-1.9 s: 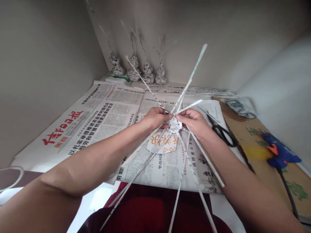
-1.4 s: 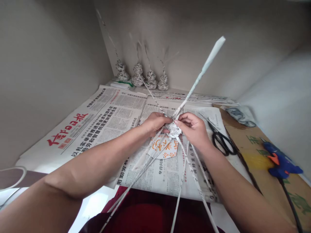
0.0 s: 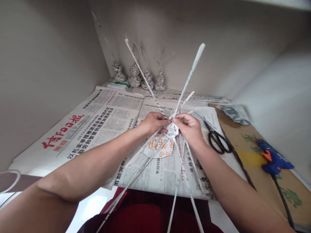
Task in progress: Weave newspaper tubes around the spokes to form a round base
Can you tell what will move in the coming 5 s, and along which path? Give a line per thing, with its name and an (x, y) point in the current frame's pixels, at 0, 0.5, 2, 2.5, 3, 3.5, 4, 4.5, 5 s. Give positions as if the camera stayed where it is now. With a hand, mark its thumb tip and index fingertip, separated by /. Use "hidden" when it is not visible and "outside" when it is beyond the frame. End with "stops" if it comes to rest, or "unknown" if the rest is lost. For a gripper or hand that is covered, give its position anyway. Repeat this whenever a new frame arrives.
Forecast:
woven newspaper base with long spokes: (172, 129) (172, 129) (172, 122) (173, 124) stops
left hand: (174, 122)/(169, 122) (173, 121)/(168, 122) (169, 117)/(169, 116) (172, 117)/(170, 120) (171, 119)/(170, 118) (174, 119)/(170, 118) (174, 119)/(172, 118) (172, 119)/(171, 119) (173, 117)/(167, 122)

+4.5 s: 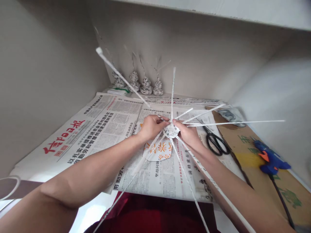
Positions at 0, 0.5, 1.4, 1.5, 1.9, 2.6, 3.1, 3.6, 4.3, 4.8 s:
woven newspaper base with long spokes: (171, 130) (172, 130) (174, 129) (174, 130) (170, 134) (171, 134) (171, 136) (170, 131) (168, 132) (165, 123)
left hand: (170, 123)/(169, 122) (171, 120)/(165, 125) (170, 126)/(171, 121) (168, 122)/(169, 118) (171, 122)/(165, 123) (171, 124)/(166, 124) (173, 128)/(168, 125) (169, 124)/(164, 120) (167, 124)/(163, 123) (163, 117)/(160, 116)
right hand: (174, 120)/(174, 122) (175, 119)/(175, 122) (174, 120)/(175, 121) (174, 121)/(174, 121) (169, 125)/(169, 127) (170, 124)/(172, 125) (171, 124)/(171, 126) (172, 121)/(172, 123) (172, 121)/(171, 116) (169, 134)/(166, 118)

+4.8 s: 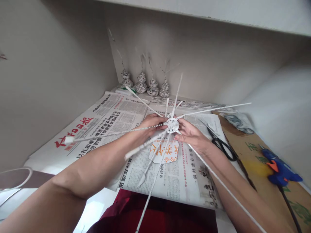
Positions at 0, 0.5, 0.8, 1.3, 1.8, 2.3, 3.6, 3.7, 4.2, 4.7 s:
woven newspaper base with long spokes: (172, 125) (176, 132) stops
left hand: (169, 119)/(166, 118) (175, 127)/(170, 126) (174, 127)/(170, 126) (176, 127)/(174, 126) stops
right hand: (175, 136)/(173, 121) (177, 125)/(177, 126) (175, 126)/(178, 122) (181, 122)/(181, 125) (179, 124)/(179, 127) (177, 126)/(179, 126) (180, 123)/(181, 128) (180, 123)/(181, 128) (182, 122)/(183, 128) (177, 126)/(178, 126)

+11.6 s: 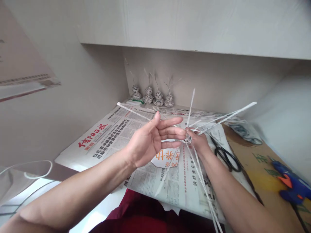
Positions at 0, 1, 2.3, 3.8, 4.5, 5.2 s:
woven newspaper base with long spokes: (188, 137) (182, 137) (178, 141) (176, 137) stops
left hand: (162, 113)/(183, 120) (175, 133)/(178, 126) (181, 130)/(175, 131) stops
right hand: (186, 128)/(186, 129) (184, 129)/(183, 131) (181, 131)/(181, 134) (180, 131)/(182, 131) (181, 129)/(181, 134) (180, 131)/(181, 131)

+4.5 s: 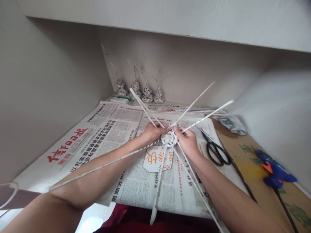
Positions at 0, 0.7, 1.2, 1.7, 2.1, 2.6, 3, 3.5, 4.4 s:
right hand: (174, 128)/(173, 133) (173, 129)/(174, 130) (174, 129)/(176, 126) (175, 131)/(178, 128) (173, 131)/(173, 131) (172, 131)/(174, 130) (172, 132)/(173, 130) (173, 131)/(174, 129) (170, 132)/(174, 134)

